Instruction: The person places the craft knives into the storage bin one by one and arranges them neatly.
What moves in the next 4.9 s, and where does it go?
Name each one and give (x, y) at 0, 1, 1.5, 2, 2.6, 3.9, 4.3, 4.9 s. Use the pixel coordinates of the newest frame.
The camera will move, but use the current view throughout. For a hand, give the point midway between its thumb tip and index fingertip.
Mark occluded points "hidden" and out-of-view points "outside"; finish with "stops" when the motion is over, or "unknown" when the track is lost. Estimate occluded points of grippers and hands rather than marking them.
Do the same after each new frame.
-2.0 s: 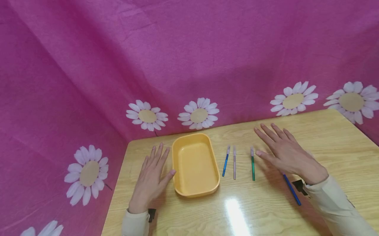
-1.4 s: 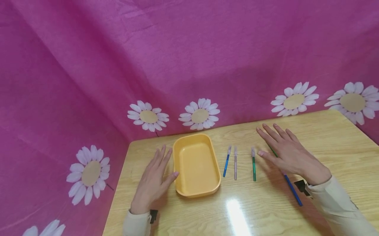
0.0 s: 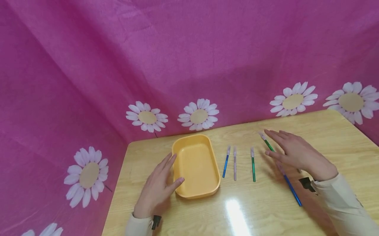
green craft knife: (269, 146) (269, 146) (269, 146) (269, 146) (269, 145) (271, 141) (268, 138) (257, 137)
left hand: (183, 163) (182, 167) (184, 169) (187, 176) (186, 178) stops
right hand: (264, 141) (270, 142) (270, 144) (270, 149) (271, 152) (274, 153) (270, 149) (261, 147)

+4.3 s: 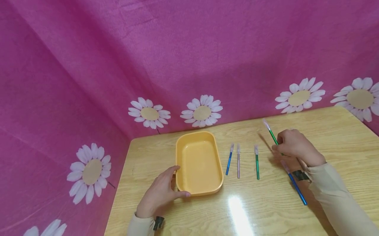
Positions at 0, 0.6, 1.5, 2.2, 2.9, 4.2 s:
green craft knife: (273, 136) (263, 135) (240, 135) (221, 140) (202, 143) (189, 158)
right hand: (275, 147) (265, 145) (242, 144) (223, 146) (204, 148) (193, 159)

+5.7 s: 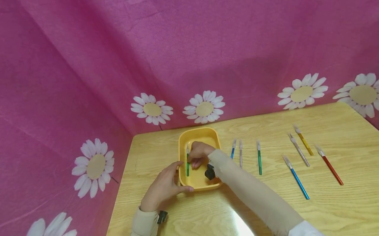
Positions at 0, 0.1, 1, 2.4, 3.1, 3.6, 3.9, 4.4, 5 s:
right hand: (193, 159) (194, 158) (193, 148) (237, 127) (269, 121) (292, 125) (299, 130) (302, 136) (301, 138)

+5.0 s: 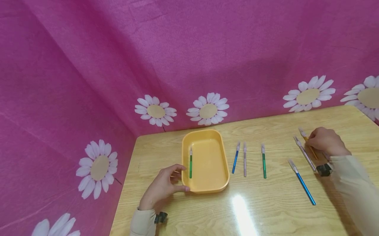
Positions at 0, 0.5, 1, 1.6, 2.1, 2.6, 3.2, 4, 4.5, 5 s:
gold craft knife: (309, 144) (308, 143) (309, 143) (308, 137) (297, 133) (281, 129) (256, 129) (222, 137) (202, 144) (196, 156)
right hand: (307, 142) (307, 144) (306, 142) (304, 137) (293, 133) (277, 131) (254, 130) (223, 135) (205, 143) (198, 152)

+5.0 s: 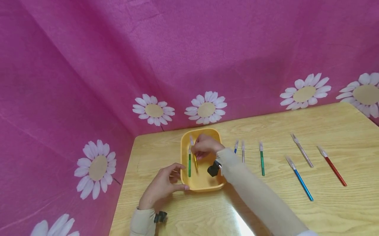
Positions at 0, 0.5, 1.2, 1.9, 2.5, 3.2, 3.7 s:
right hand: (196, 150) (198, 155) (197, 156) (197, 150) (199, 142) (222, 131) (248, 127)

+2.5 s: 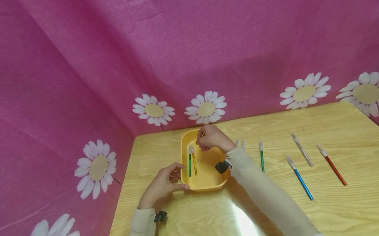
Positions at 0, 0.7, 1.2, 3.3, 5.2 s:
right hand: (199, 142) (222, 131) (248, 126) unknown

